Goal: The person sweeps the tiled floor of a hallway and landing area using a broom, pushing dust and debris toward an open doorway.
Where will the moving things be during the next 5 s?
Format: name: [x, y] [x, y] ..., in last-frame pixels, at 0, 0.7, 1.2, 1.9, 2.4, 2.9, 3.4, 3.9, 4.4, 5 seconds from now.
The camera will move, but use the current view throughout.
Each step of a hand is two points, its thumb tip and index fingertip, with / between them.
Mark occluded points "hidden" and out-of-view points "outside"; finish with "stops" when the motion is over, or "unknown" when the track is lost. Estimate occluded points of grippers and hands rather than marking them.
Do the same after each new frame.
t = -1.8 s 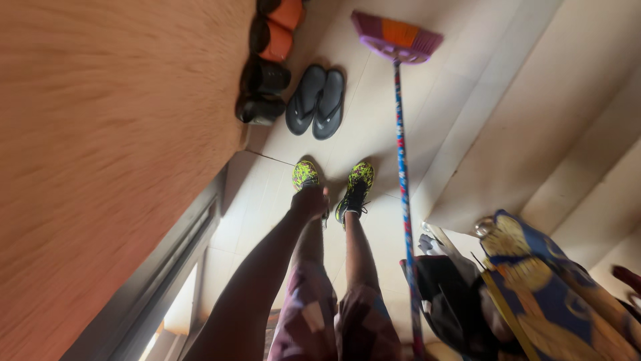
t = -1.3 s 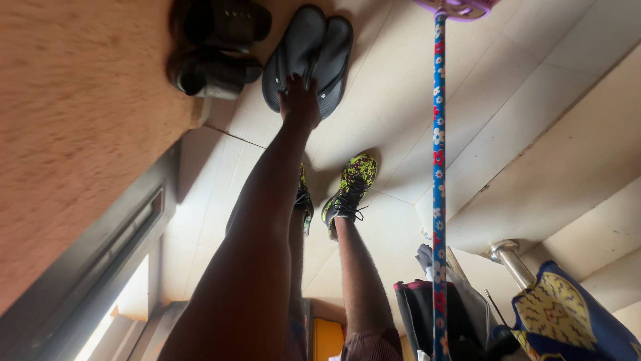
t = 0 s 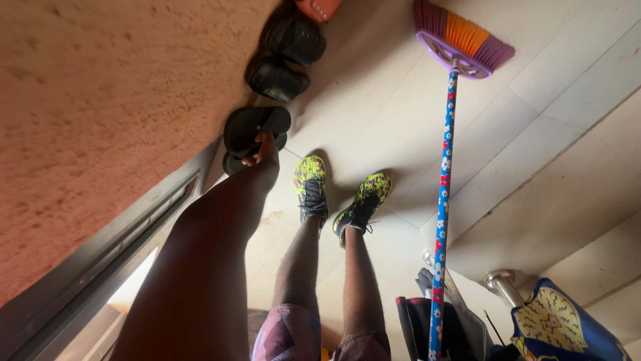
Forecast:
purple and orange broom with floral handle: [446, 170] [441, 172] [483, 200] [476, 264] outside outside hidden outside outside outside
pair of black flip-flops: [254, 135] [250, 123] [255, 125] [255, 125] [255, 125] [255, 125] [255, 125] [255, 125] [255, 125] hidden
left hand: [271, 153]/[271, 145] [283, 161]/[279, 158] [355, 316]/[354, 292] outside outside outside outside outside/[486, 351] unknown
right hand: [424, 322]/[433, 273] [413, 332]/[420, 296] outside/[473, 360] outside outside outside outside outside outside outside

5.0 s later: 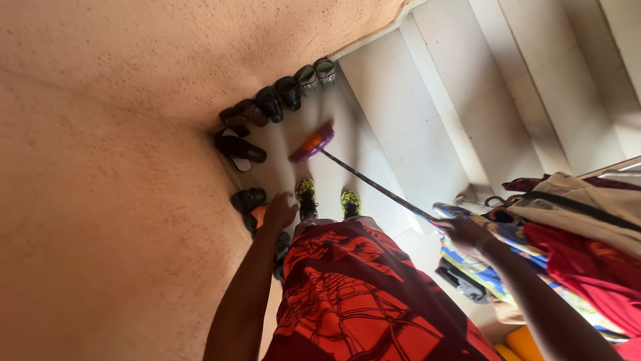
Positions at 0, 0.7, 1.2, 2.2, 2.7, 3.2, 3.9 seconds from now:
purple and orange broom with floral handle: [369, 182] [346, 178] [347, 145] [383, 153] [411, 98] [431, 45] [429, 105]
left hand: [298, 205]/[290, 194] [262, 202]/[259, 198] [264, 203]/[261, 198] [268, 195]/[263, 190] [284, 180]/[280, 181] [315, 186]/[307, 186] [313, 174]/[308, 175]
right hand: [443, 230]/[432, 222] [409, 235]/[401, 224] [412, 184]/[400, 178] [453, 204]/[441, 192] [486, 116]/[470, 113] [513, 22]/[480, 31] [515, 141]/[497, 132]

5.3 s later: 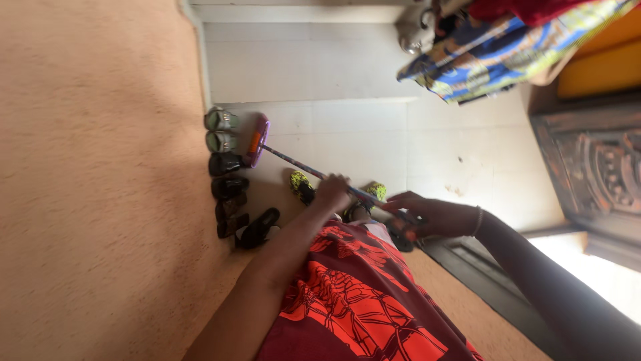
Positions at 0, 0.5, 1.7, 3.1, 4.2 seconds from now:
purple and orange broom with floral handle: [306, 168] [342, 169] [460, 156] [527, 167] [584, 178]
left hand: [353, 188]/[348, 184] [367, 185]/[352, 191] [449, 193]/[436, 193] [495, 202]/[478, 201] [540, 205]/[528, 202]
right hand: [403, 238]/[381, 206] [413, 225]/[422, 232] [513, 241]/[529, 257] outside outside

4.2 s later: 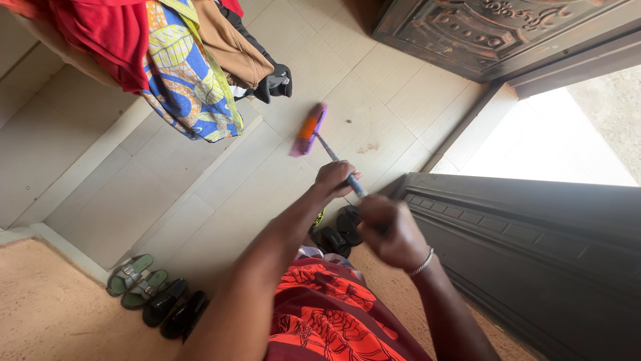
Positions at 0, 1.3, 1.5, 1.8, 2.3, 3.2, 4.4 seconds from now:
purple and orange broom with floral handle: [334, 157] [374, 141] [365, 140] [343, 135] [361, 50] [495, 79] [504, 81]
left hand: [359, 176]/[349, 180] [407, 176]/[388, 180] [397, 183]/[382, 182] [369, 178]/[353, 178] [369, 118]/[369, 117] [463, 144]/[450, 141] [457, 142]/[445, 132]
right hand: [366, 229]/[378, 231] [410, 225]/[451, 230] [437, 228]/[464, 225] [348, 173]/[381, 186] [427, 92]/[423, 131] [596, 118]/[609, 140] [528, 96]/[520, 108]

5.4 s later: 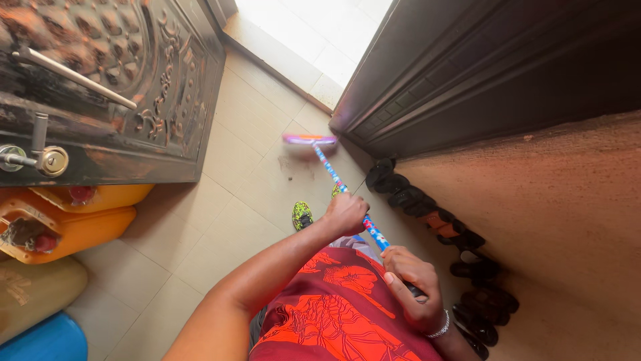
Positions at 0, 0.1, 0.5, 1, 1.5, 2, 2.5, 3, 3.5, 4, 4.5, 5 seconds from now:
purple and orange broom with floral handle: [339, 183] [343, 178] [327, 189] [301, 200] [273, 193] [341, 196] [321, 232] [352, 199] [362, 205] [356, 193] [328, 210] [336, 237]
left hand: [361, 220]/[356, 216] [364, 216]/[360, 211] [334, 222]/[333, 219] [331, 223]/[318, 223] [308, 212]/[296, 211] [379, 207]/[366, 214] [352, 227]/[341, 235] [381, 183]/[374, 196] [399, 178]/[388, 189] [395, 174]/[383, 186] [380, 207]/[367, 211] [356, 220]/[346, 215]
right hand: [386, 276]/[392, 283] [381, 273]/[394, 280] [339, 278]/[359, 280] [330, 317]/[353, 308] [317, 247]/[333, 241] [406, 263]/[427, 256] [410, 269]/[425, 256] [420, 216]/[433, 204] [479, 196]/[482, 179] [447, 217]/[461, 198] [412, 302]/[426, 265] [362, 260]/[345, 240]

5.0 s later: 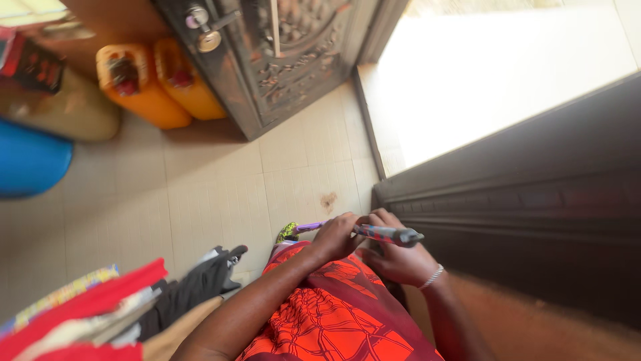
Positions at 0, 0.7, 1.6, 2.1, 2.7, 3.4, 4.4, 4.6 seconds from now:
purple and orange broom with floral handle: [346, 230] [348, 348] outside outside outside outside hidden hidden
left hand: [364, 237]/[359, 228] [360, 331]/[354, 327] outside outside outside outside unknown
right hand: [359, 253]/[359, 228] [384, 340]/[360, 316] outside outside outside outside unknown

